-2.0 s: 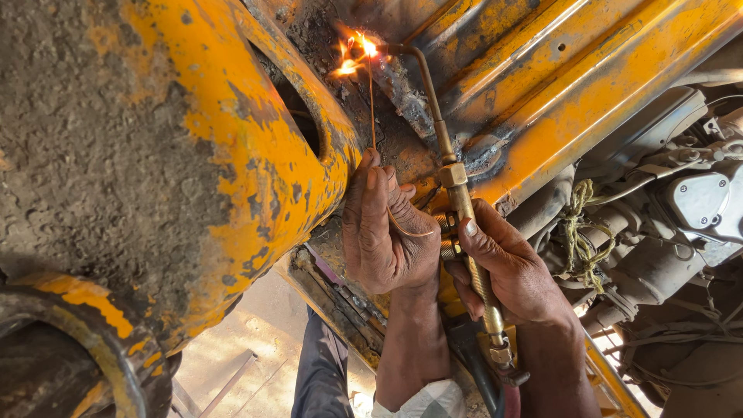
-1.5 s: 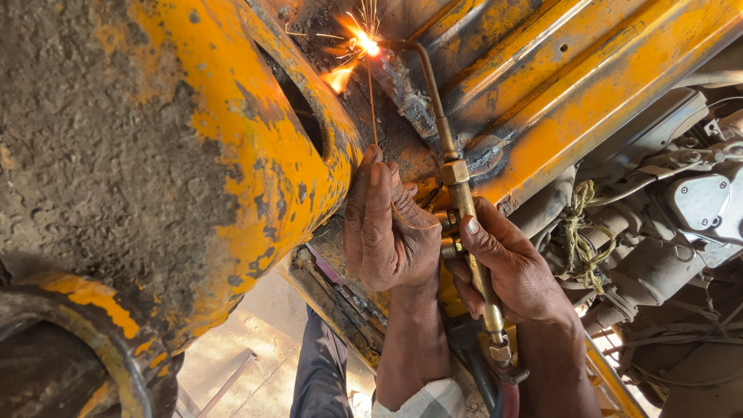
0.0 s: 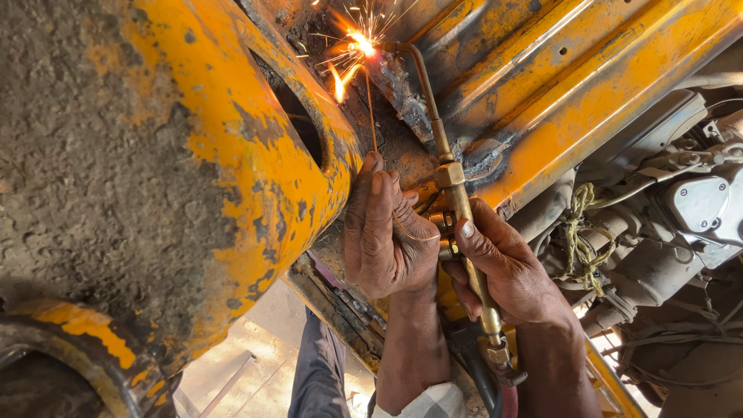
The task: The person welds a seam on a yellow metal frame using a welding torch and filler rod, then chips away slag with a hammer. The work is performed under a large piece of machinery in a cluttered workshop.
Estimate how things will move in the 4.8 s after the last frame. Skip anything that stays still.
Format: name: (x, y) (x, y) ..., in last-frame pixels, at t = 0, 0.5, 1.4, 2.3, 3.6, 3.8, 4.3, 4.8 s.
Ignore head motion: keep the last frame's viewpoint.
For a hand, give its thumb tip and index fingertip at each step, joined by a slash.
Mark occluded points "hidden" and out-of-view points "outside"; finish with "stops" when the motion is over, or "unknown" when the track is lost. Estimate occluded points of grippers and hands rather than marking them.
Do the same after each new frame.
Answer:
thin copper filler rod: (373, 122) (374, 124) (369, 125) (368, 122) (374, 124) (383, 133) (367, 135) (369, 137)
left hand: (394, 179)/(377, 168) (394, 177)/(375, 168) (392, 180)/(377, 166) (391, 175)/(376, 165) (404, 184)/(391, 176) (392, 194)/(363, 190) (404, 201)/(385, 201) (398, 193)/(380, 193)
right hand: (469, 219)/(444, 221) (466, 219)/(442, 221) (463, 222)/(438, 218) (462, 219)/(433, 216) (457, 219)/(430, 211) (459, 218)/(434, 204) (461, 217)/(435, 212) (458, 218)/(433, 216)

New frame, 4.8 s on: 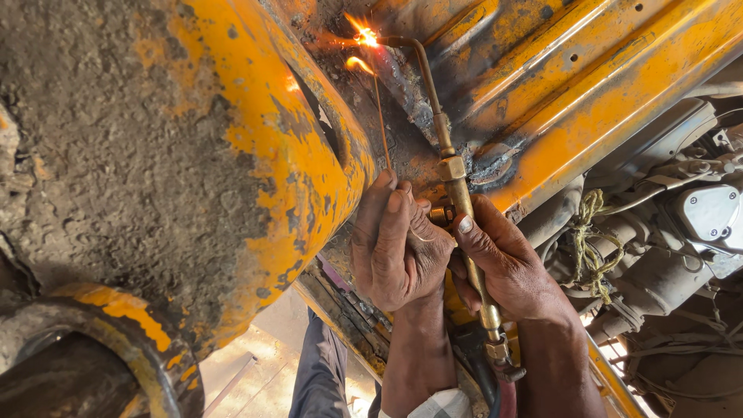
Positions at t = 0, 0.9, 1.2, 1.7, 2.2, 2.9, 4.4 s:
brass gas welding torch: (457, 186) (454, 184) (453, 185) (449, 183) (448, 181) (445, 178) (441, 175)
thin copper filler rod: (383, 135) (380, 129) (380, 126) (379, 121) (379, 120) (376, 122) (373, 118)
right hand: (467, 217)/(441, 216) (467, 217)/(439, 214) (465, 216)/(436, 214) (459, 215)/(431, 209) (458, 215)/(431, 210) (454, 213)/(426, 206) (451, 209)/(422, 202)

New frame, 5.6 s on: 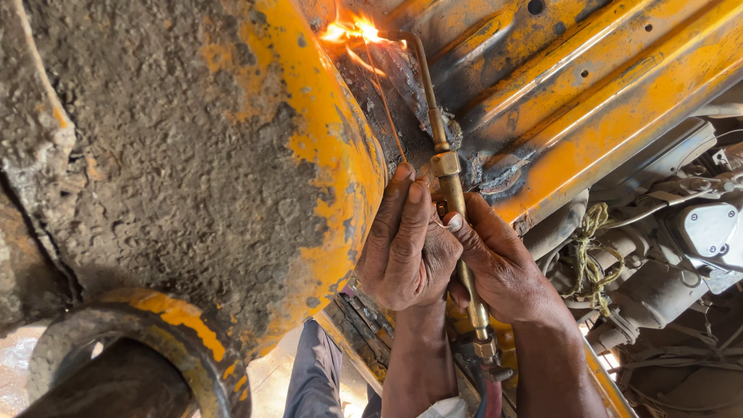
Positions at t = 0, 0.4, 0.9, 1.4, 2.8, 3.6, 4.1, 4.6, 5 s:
left hand: (423, 187)/(419, 183) (425, 187)/(420, 179) (421, 185)/(420, 178) (422, 186)/(419, 176) (424, 180)/(420, 172) (425, 178)/(420, 169) (426, 173)/(423, 166) (426, 173)/(423, 166) (425, 191)/(417, 185)

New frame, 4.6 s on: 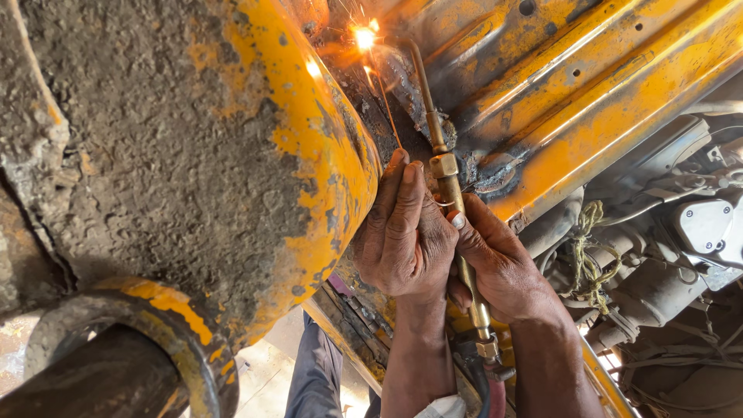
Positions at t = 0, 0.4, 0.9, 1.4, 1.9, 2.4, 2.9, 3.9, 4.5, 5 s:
brass gas welding torch: (448, 183) (448, 180) (453, 183) (454, 184) (452, 184) (451, 185) (449, 185) (539, 260) outside outside
left hand: (418, 173)/(414, 165) (417, 190)/(408, 183) (412, 184)/(409, 175) (418, 173)/(412, 163) (416, 171)/(410, 161) (416, 168)/(412, 156) (414, 171)/(412, 158) (416, 194)/(400, 190) (426, 413)/(424, 405) outside
right hand: (459, 217)/(429, 201) (459, 213)/(428, 202) (464, 216)/(437, 201) (468, 217)/(436, 204) (462, 217)/(433, 204) (460, 220)/(431, 207) (458, 216)/(428, 210) (491, 320)/(500, 276) outside outside

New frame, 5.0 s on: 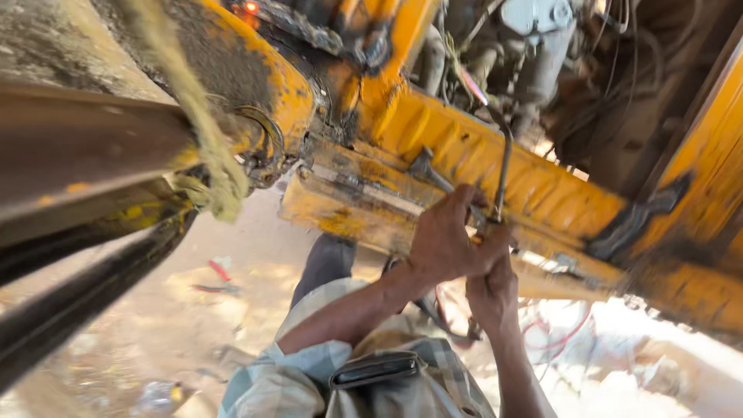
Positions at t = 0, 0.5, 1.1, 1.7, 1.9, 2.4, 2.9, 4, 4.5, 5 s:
brass gas welding torch: (493, 228) (459, 120) (458, 111) (452, 115) (449, 117) stops
thin copper filler rod: hidden hidden (389, 65) (374, 80) (379, 78) (381, 76) (388, 69) hidden hidden (385, 47)
left hand: (503, 230)/(480, 201) (389, 87)/(398, 71) (378, 78)/(378, 74) (367, 94)/(364, 92) (366, 100)/(363, 96) (367, 102)/(362, 101) (369, 106)/(368, 100) (452, 107)/(432, 122) (385, 82)/(390, 78) (366, 64)/(369, 53)
right hand: (475, 260)/(485, 237) (450, 140)/(447, 146) (455, 129)/(450, 129) (448, 132)/(443, 137) (445, 135)/(440, 136) (439, 135)/(437, 130) (442, 136)/(439, 128) (438, 140)/(434, 139) stops

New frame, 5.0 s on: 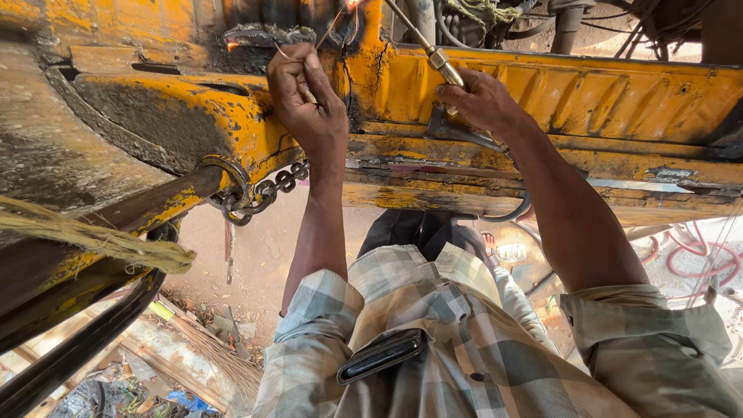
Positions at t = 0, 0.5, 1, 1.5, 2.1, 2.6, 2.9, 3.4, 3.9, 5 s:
thin copper filler rod: (324, 36) (329, 35) (332, 48) (335, 46) (338, 44) (335, 37) (338, 43) (340, 38) (337, 35) (343, 30)
left hand: (313, 61)/(312, 50) (321, 73)/(320, 69) (331, 86)/(328, 81) (332, 88)/(330, 84) (333, 84)/(333, 83) (332, 83)/(331, 80) (334, 82)/(333, 78) (336, 77)/(337, 76) (334, 81)/(330, 75) (339, 78)/(336, 72)
right hand: (439, 89)/(441, 91) (438, 88)/(438, 85) (438, 86)/(441, 88) (435, 86)/(438, 90) (434, 86)/(440, 89) (432, 82)/(435, 82) stops

